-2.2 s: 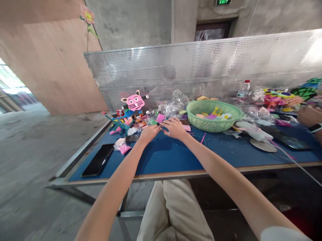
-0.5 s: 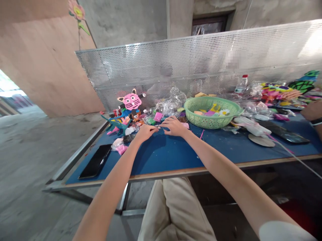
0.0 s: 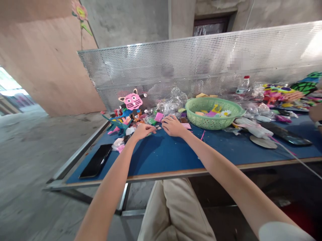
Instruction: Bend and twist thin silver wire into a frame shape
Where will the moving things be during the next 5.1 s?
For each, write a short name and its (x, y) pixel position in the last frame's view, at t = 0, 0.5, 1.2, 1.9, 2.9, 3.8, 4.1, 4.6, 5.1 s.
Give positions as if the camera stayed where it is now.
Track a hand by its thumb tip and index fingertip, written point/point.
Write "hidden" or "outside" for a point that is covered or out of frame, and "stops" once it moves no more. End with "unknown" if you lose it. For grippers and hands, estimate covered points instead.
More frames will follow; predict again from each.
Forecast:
leaf-shaped thin silver wire frame: hidden hidden hidden hidden hidden hidden hidden (152, 132) (171, 131)
left hand: (157, 128)/(156, 132) (151, 129)/(151, 131) (151, 136)/(151, 137) (152, 137)/(153, 137) (153, 138)/(151, 137) (152, 138)/(153, 138) (152, 133)/(152, 135) (152, 131)/(150, 135) (144, 110)/(145, 113)
right hand: (163, 127)/(162, 127) (157, 129)/(154, 128) (154, 136)/(150, 134) (155, 136)/(153, 135) (155, 138)/(154, 137) (156, 136)/(155, 137) (158, 132)/(156, 133) (157, 133)/(155, 130) (158, 119)/(159, 123)

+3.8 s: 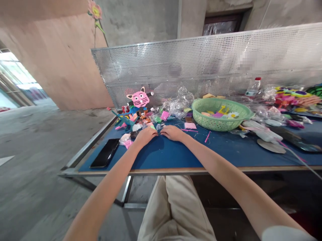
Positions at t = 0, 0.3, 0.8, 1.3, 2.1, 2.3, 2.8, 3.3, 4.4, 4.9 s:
leaf-shaped thin silver wire frame: hidden hidden (158, 130) (177, 129) (176, 128) (177, 128) (180, 128) (184, 133) (185, 144) (184, 144)
left hand: (158, 135)/(158, 136) (159, 130)/(158, 132) (158, 128)/(156, 132) (152, 107)/(152, 111) (168, 108)/(168, 110) (166, 109)/(166, 111) (167, 108)/(166, 107) (157, 104)/(156, 102) (163, 117)/(164, 118) (164, 117)/(164, 118)
right hand: (162, 134)/(160, 134) (164, 130)/(162, 131) (163, 130)/(161, 128) (165, 117)/(165, 121) (169, 111)/(169, 117) (170, 111)/(168, 115) (171, 110)/(170, 116) (168, 114)/(169, 120) (170, 127)/(170, 132) (169, 128)/(169, 132)

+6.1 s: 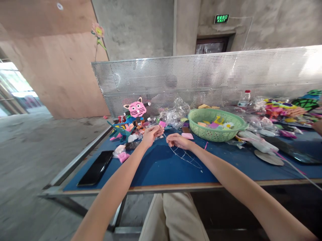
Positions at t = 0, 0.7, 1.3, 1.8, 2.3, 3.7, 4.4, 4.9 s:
leaf-shaped thin silver wire frame: (184, 155) (184, 155) (181, 154) (181, 155) (184, 156) (180, 150) (174, 154) (173, 154)
left hand: (160, 126)/(161, 127) (164, 129)/(165, 129) (166, 132)/(164, 134) (158, 127)/(158, 129) (161, 129)/(162, 131) (169, 133)/(170, 131) (169, 131)/(170, 132) (167, 134)/(169, 134)
right hand: (167, 139)/(168, 143) (167, 137)/(167, 141) (167, 135)/(166, 139) (166, 138)/(165, 142) (166, 139)/(167, 144) (169, 133)/(171, 139) (167, 125)/(161, 119) (165, 124)/(165, 124)

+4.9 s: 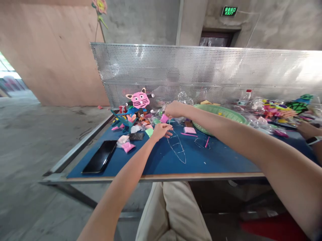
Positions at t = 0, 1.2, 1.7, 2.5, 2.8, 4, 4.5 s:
leaf-shaped thin silver wire frame: (176, 146) (172, 149) (165, 151) (179, 131) (180, 136) stops
left hand: (172, 127)/(173, 127) (173, 118)/(173, 118) (171, 116)/(172, 119) (178, 130)/(181, 131) (178, 134)/(181, 135) stops
right hand: (170, 117)/(170, 117) (174, 112)/(171, 116) (172, 113)/(170, 115) (183, 130)/(180, 130) (183, 133)/(180, 133) stops

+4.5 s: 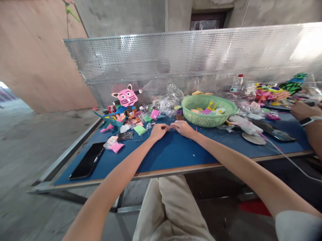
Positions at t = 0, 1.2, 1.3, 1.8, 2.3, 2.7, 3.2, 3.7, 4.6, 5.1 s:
leaf-shaped thin silver wire frame: (169, 129) (163, 131) hidden hidden hidden hidden hidden hidden hidden hidden
left hand: (169, 128)/(171, 130) (165, 143)/(162, 130) (165, 143)/(163, 133) stops
right hand: (171, 126)/(170, 128) (171, 132)/(169, 129) (170, 132)/(167, 130) (165, 134)/(162, 133) (168, 131)/(166, 132) (176, 131)/(175, 131) (169, 133)/(165, 132) (171, 132)/(170, 131) (168, 132)/(165, 133) (170, 134)/(166, 132)

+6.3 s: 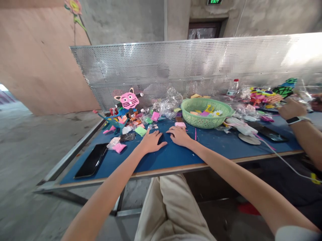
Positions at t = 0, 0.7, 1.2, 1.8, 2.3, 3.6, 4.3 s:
leaf-shaped thin silver wire frame: hidden hidden hidden hidden hidden (148, 142) (152, 151)
left hand: (167, 143)/(163, 134) (167, 142)/(163, 133) (167, 143)/(163, 134) (167, 143)/(163, 134) (167, 143)/(163, 134) (144, 144)/(143, 139) (146, 159)/(149, 155)
right hand: (172, 134)/(167, 133) (172, 134)/(169, 133) (169, 134)/(166, 133) (169, 134)/(166, 134) (169, 134)/(166, 134) (208, 149)/(206, 144) (207, 149)/(204, 146)

